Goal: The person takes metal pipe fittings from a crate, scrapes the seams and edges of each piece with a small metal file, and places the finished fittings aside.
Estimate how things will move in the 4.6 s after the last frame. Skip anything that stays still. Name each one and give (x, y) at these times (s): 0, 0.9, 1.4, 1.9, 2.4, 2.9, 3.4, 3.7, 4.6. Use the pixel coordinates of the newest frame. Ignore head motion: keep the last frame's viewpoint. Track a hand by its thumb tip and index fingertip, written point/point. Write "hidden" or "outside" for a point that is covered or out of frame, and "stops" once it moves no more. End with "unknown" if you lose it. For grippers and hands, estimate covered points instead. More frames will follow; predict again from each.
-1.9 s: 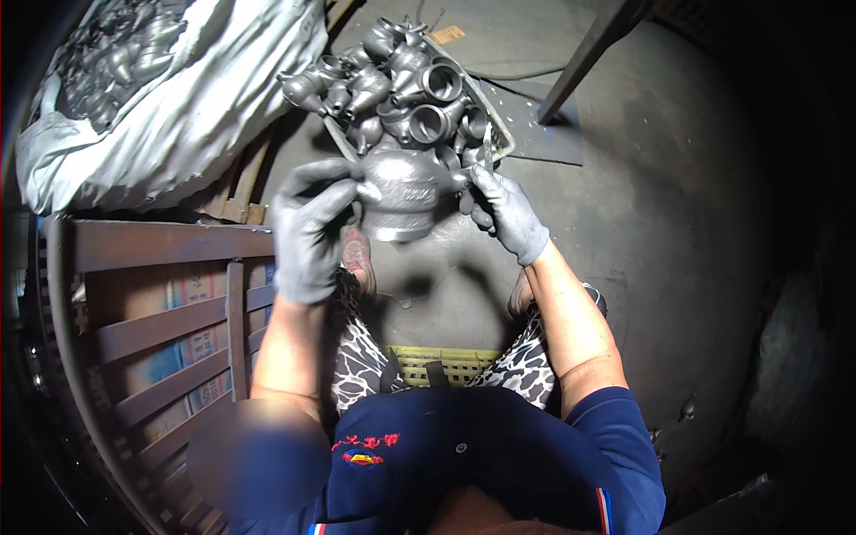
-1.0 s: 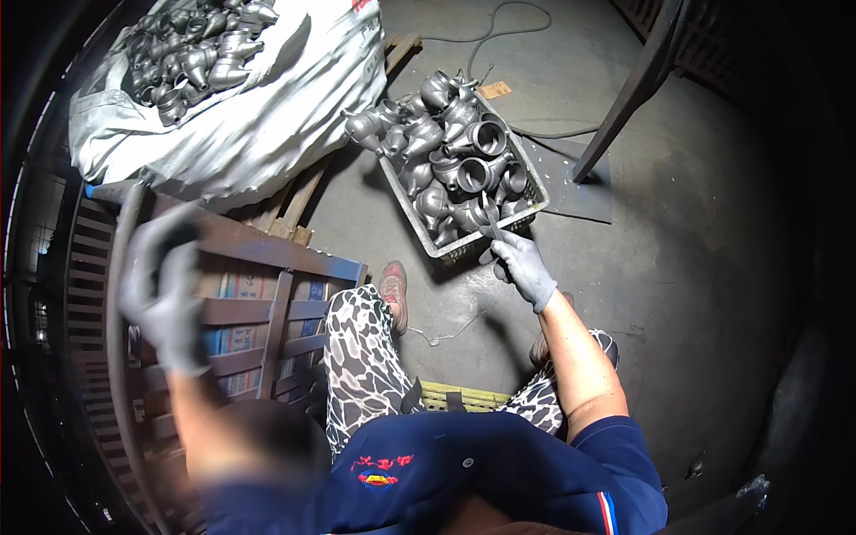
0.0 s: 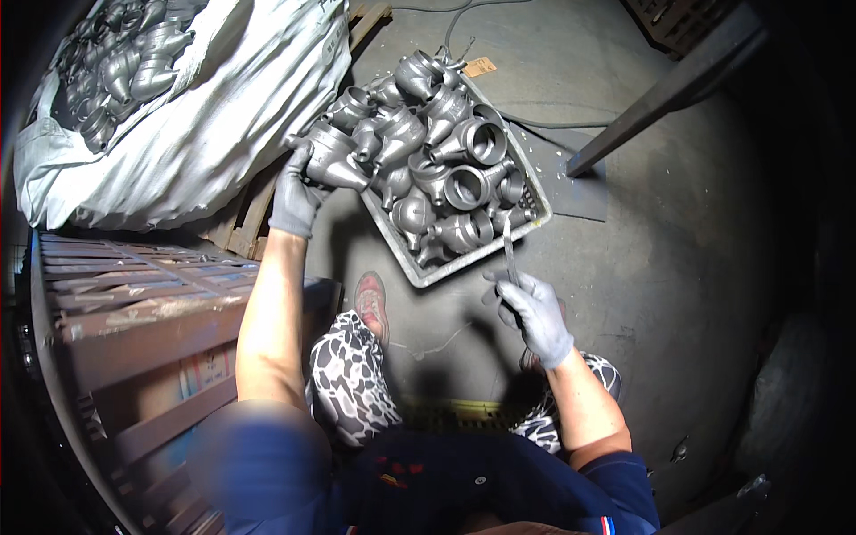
gray metal pipe fitting: (330, 156) (460, 231) (453, 234) (473, 253) (477, 238) (476, 237) (476, 234) (473, 225) (478, 236)
small flat metal file: (510, 257) (540, 234) (551, 230) (562, 231) (558, 229) (563, 230) (556, 233) (568, 229) (571, 231)
left hand: (307, 146)/(317, 140) (415, 217)/(420, 185) (428, 236)/(422, 200) (431, 249)/(419, 183) (432, 254)/(426, 190) (435, 257)/(432, 192) (439, 252)/(436, 194) (436, 245)/(432, 194) (433, 242)/(436, 205)
right hand: (500, 285)/(487, 274) (506, 268)/(505, 244) (512, 262)/(510, 242) (524, 266)/(519, 239) (527, 256)/(515, 244) (535, 247)/(522, 252) (539, 243)/(523, 254) (540, 245)/(532, 251) (542, 243)/(527, 243)

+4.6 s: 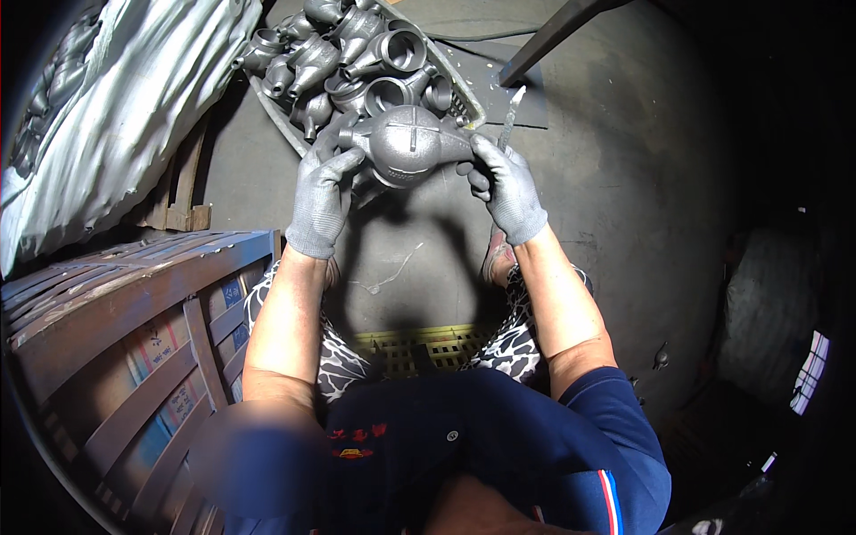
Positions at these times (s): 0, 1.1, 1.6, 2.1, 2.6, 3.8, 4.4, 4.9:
gray metal pipe fitting: (408, 144) (407, 135) (386, 135) (360, 133) (361, 136) (363, 141) stops
small flat metal file: (508, 123) (511, 124) (473, 119) (413, 165) (406, 169) (406, 168) (404, 170) (411, 171)
left hand: (355, 152)/(356, 116) (338, 141)/(346, 122) (386, 165)/(387, 134) (362, 171)/(369, 137) (361, 171)/(370, 142) (367, 180)/(375, 147) (365, 178)/(375, 155) (361, 179)/(372, 155)
right hand: (478, 138)/(462, 142) (471, 141)/(460, 145) (440, 143)/(440, 139) (439, 194)/(421, 155) (437, 195)/(408, 165) (442, 193)/(417, 170) (440, 197)/(409, 171) (442, 191)/(416, 168)

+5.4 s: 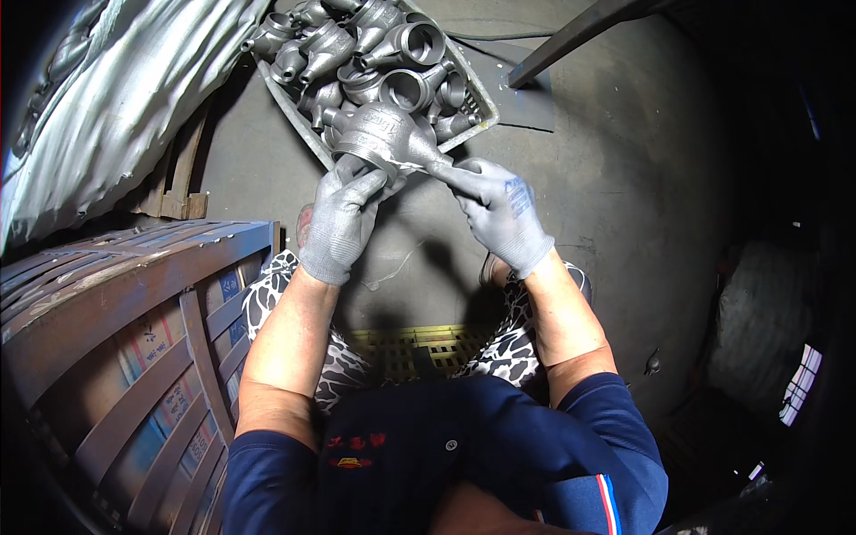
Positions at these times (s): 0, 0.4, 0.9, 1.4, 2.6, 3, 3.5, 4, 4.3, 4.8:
gray metal pipe fitting: (380, 139) (383, 141) (396, 162) (424, 169) (441, 168) (434, 158) (414, 178) hidden hidden hidden
small flat metal file: (429, 169) (431, 173) (492, 131) (500, 120) (532, 122) (518, 122) (497, 136) (448, 130) (431, 134) (441, 140)
left hand: (386, 177)/(391, 150) (373, 171)/(386, 150) (374, 157)/(379, 157) (405, 185)/(406, 161) (408, 162)/(414, 142) (371, 146)/(387, 138) (349, 173)/(354, 153) unknown
right hand: (463, 191)/(435, 165) (461, 191)/(442, 166) (475, 162)/(456, 151) (483, 143)/(463, 136) (492, 134)/(476, 132) (485, 138)/(474, 138) (474, 141)/(454, 159) (456, 166)/(434, 145) (455, 172)/(434, 151) (451, 173)/(433, 158)

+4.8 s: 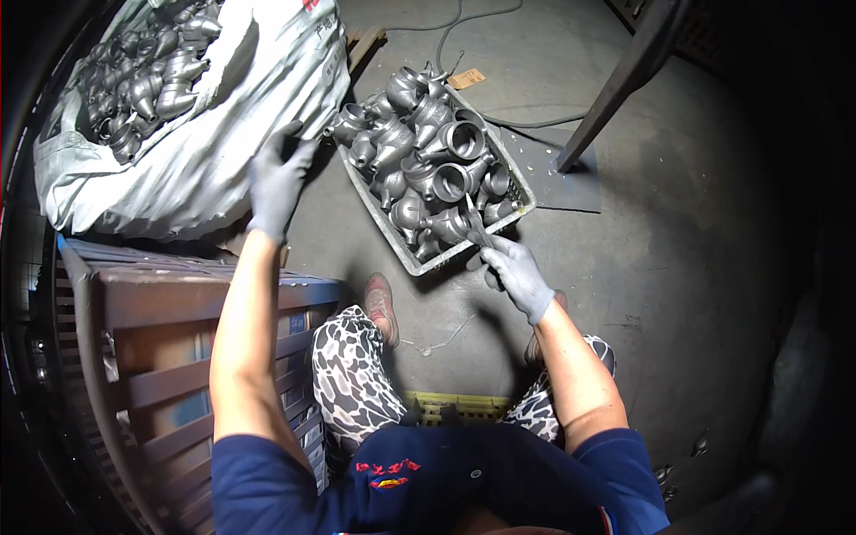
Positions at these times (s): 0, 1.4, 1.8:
gray metal pipe fitting: (350, 124) (461, 222) (460, 241)
small flat metal file: (477, 225) (525, 205) (516, 204)
left hand: (309, 148)/(295, 130) (396, 210)/(406, 199) (420, 203)/(458, 202)
right hand: (484, 252)/(472, 239) (509, 221)/(490, 229) (509, 220)/(501, 234)

